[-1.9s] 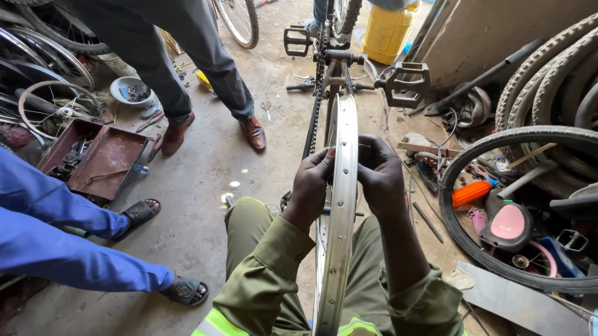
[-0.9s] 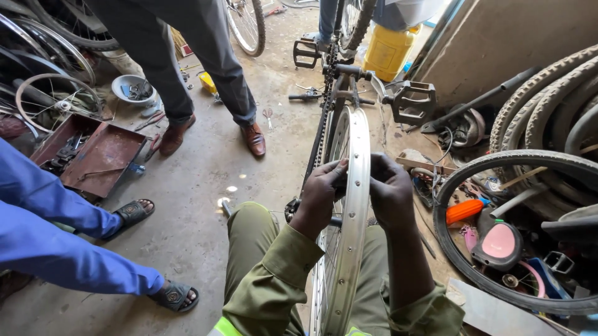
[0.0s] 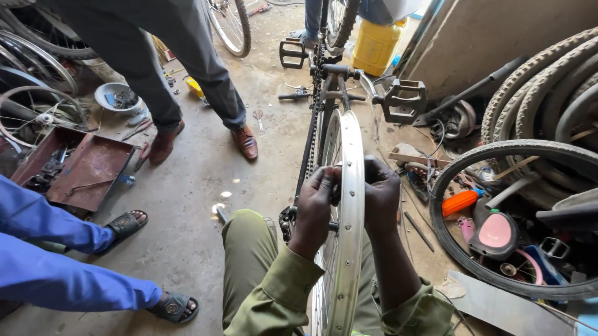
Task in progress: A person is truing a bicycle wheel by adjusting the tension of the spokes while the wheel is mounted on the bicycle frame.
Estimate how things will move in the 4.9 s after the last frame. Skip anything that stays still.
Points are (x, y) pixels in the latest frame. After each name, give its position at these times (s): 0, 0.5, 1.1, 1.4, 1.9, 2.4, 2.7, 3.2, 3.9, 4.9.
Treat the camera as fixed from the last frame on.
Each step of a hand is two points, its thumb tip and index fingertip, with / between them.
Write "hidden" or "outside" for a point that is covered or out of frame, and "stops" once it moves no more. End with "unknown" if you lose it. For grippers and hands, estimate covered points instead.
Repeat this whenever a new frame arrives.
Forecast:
left hand: (338, 171)/(345, 184) (341, 172)/(349, 187) (341, 167)/(351, 184) (336, 165)/(347, 183) (333, 163)/(343, 177) (330, 164)/(341, 179) (329, 164)/(338, 180) (332, 164)/(343, 179) (338, 167)/(345, 183) (331, 164)/(346, 171)
right hand: (332, 173)/(345, 169) (337, 173)/(347, 163) (342, 191)/(345, 166) (337, 174)/(349, 169) (329, 175)/(344, 172) (332, 176)/(343, 160) (337, 185)/(340, 165) (336, 179)/(342, 169) (339, 175)/(350, 167) (333, 178)/(340, 170)

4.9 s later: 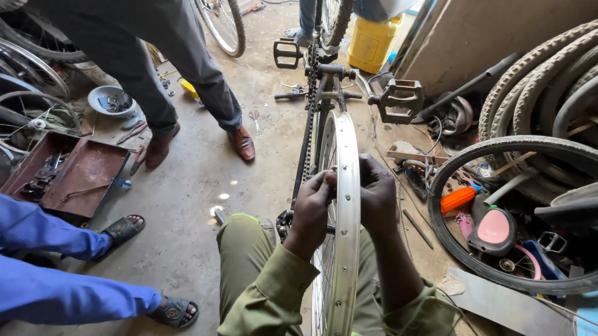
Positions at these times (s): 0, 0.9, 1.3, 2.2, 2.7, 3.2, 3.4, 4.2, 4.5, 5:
silver tireless bicycle wheel: (341, 229) (344, 235) (340, 235) (343, 239) (341, 237) (343, 240) (336, 243) (340, 249) (343, 239) (349, 309)
ring-shaped metal spoke wrench: (334, 170) hidden hidden (335, 177) (345, 178) (354, 180) (358, 180) (387, 233) (397, 260) (377, 293)
left hand: (329, 171)/(344, 178) (340, 173)/(350, 184) (334, 178)/(339, 189) (340, 178)/(347, 186) (336, 173)/(333, 182) (337, 196)/(340, 180) (334, 215)/(341, 197) (306, 281)/(324, 297) (297, 298)/(310, 296) outside/(341, 305)
right hand: (331, 186)/(338, 177) (337, 178)/(348, 182) (338, 196)/(339, 180) (336, 177)/(347, 188) (341, 182)/(344, 175) (343, 167)/(342, 171) (357, 164)/(356, 174) (396, 228)/(388, 232) (408, 256)/(399, 258) (383, 288)/(378, 292)

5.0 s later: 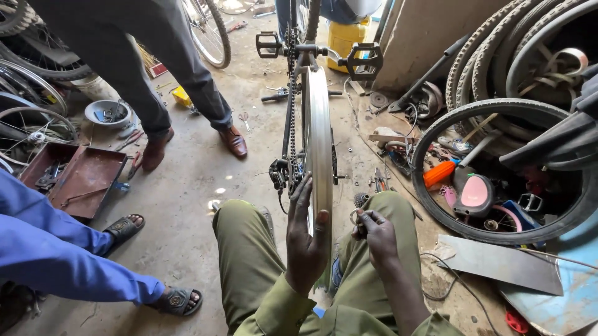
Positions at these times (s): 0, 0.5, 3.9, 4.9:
silver tireless bicycle wheel: (318, 177) (317, 177) (311, 162) (319, 145)
ring-shaped metal spoke wrench: (358, 217) (351, 218) (327, 81) (325, 82)
left hand: (323, 212)/(313, 181) (314, 210)/(308, 175) (270, 235)/(287, 211) (321, 208)/(302, 177)
right hand: (362, 212)/(358, 217) (355, 215)/(350, 219) (326, 79)/(328, 83) (326, 79)/(329, 84)

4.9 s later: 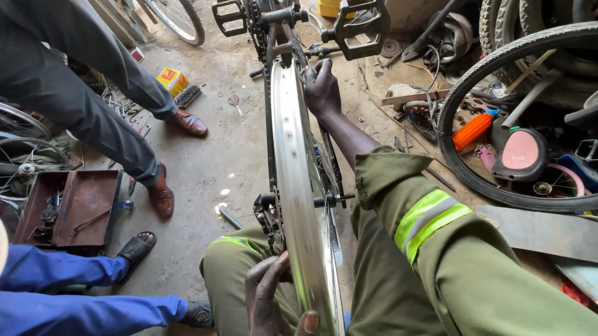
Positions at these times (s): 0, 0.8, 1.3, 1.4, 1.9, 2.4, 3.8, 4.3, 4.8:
silver tireless bicycle wheel: (303, 202) (299, 202) (299, 202) (298, 202) (301, 191) (287, 215) (304, 205) (308, 206) (298, 203)
ring-shaped metal spoke wrench: (309, 71) (309, 70) (309, 70) (308, 70) (319, 77) (291, 125) (325, 142) (305, 141) hidden
left hand: (315, 308)/(284, 259) (318, 321)/(287, 257) (321, 323)/(288, 264) (325, 325)/(291, 269) (201, 222)/(218, 198) (249, 143)/(243, 127) (271, 143)/(271, 133) (272, 140)/(276, 132) (286, 158)/(273, 136)
right hand: (310, 67)/(315, 72) (307, 67)/(313, 71) (308, 66)/(313, 71) (308, 66)/(312, 71) (320, 73)/(326, 79) (298, 117)/(294, 111) (331, 135)/(325, 123) (301, 138)/(300, 127) (287, 135)/(289, 131)

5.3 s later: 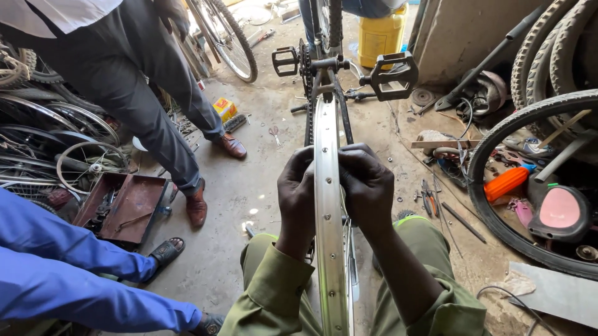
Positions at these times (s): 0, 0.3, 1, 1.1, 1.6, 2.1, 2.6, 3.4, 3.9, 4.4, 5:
silver tireless bicycle wheel: (332, 219) (333, 220) (329, 220) (330, 221) (335, 225) (339, 221) (338, 214) (338, 226) (337, 231) (333, 225) (337, 225)
left hand: (320, 166)/(322, 152) (326, 168)/(326, 155) (332, 176)/(321, 163) (332, 175)/(322, 165) (328, 171)/(328, 160) (321, 165)/(328, 160) (316, 168)/(335, 183) (331, 194)/(337, 183) (324, 169)/(323, 161) (324, 167)/(329, 155) (328, 164)/(327, 151)
right hand: (331, 162)/(331, 160) (331, 157)/(330, 157) (329, 164)/(326, 163) (332, 164)/(330, 162) (333, 171)/(333, 169) (339, 183)/(342, 181) (328, 162)/(336, 163) (326, 150)/(332, 146) (345, 173)/(341, 170) (331, 165)/(338, 165) (340, 158)/(333, 157)

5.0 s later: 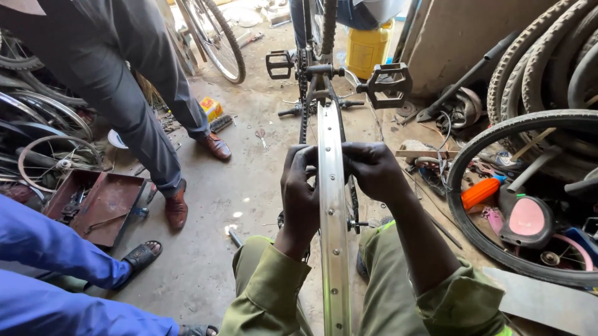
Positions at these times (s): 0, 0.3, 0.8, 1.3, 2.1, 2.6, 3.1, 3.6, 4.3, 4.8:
silver tireless bicycle wheel: (334, 222) (330, 224) (328, 233) (332, 236) (336, 234) (337, 223) (332, 225) (332, 222) (336, 221) (341, 219)
left hand: (328, 162)/(327, 150) (319, 158)/(324, 150) (315, 152)/(324, 143) (322, 151)/(324, 145) (319, 156)/(321, 156) (316, 164)/(334, 180) (323, 166)/(335, 181) (311, 172)/(329, 181) (319, 171)/(334, 195) (320, 180)/(338, 196)
right hand: (337, 158)/(331, 156) (337, 163)/(328, 167) (330, 158)/(332, 170) (337, 159)/(326, 156) (328, 175)/(334, 156) (330, 174)/(337, 171) (336, 194)/(341, 164) (317, 178)/(324, 175) (333, 210)/(333, 187) (325, 197)/(338, 184)

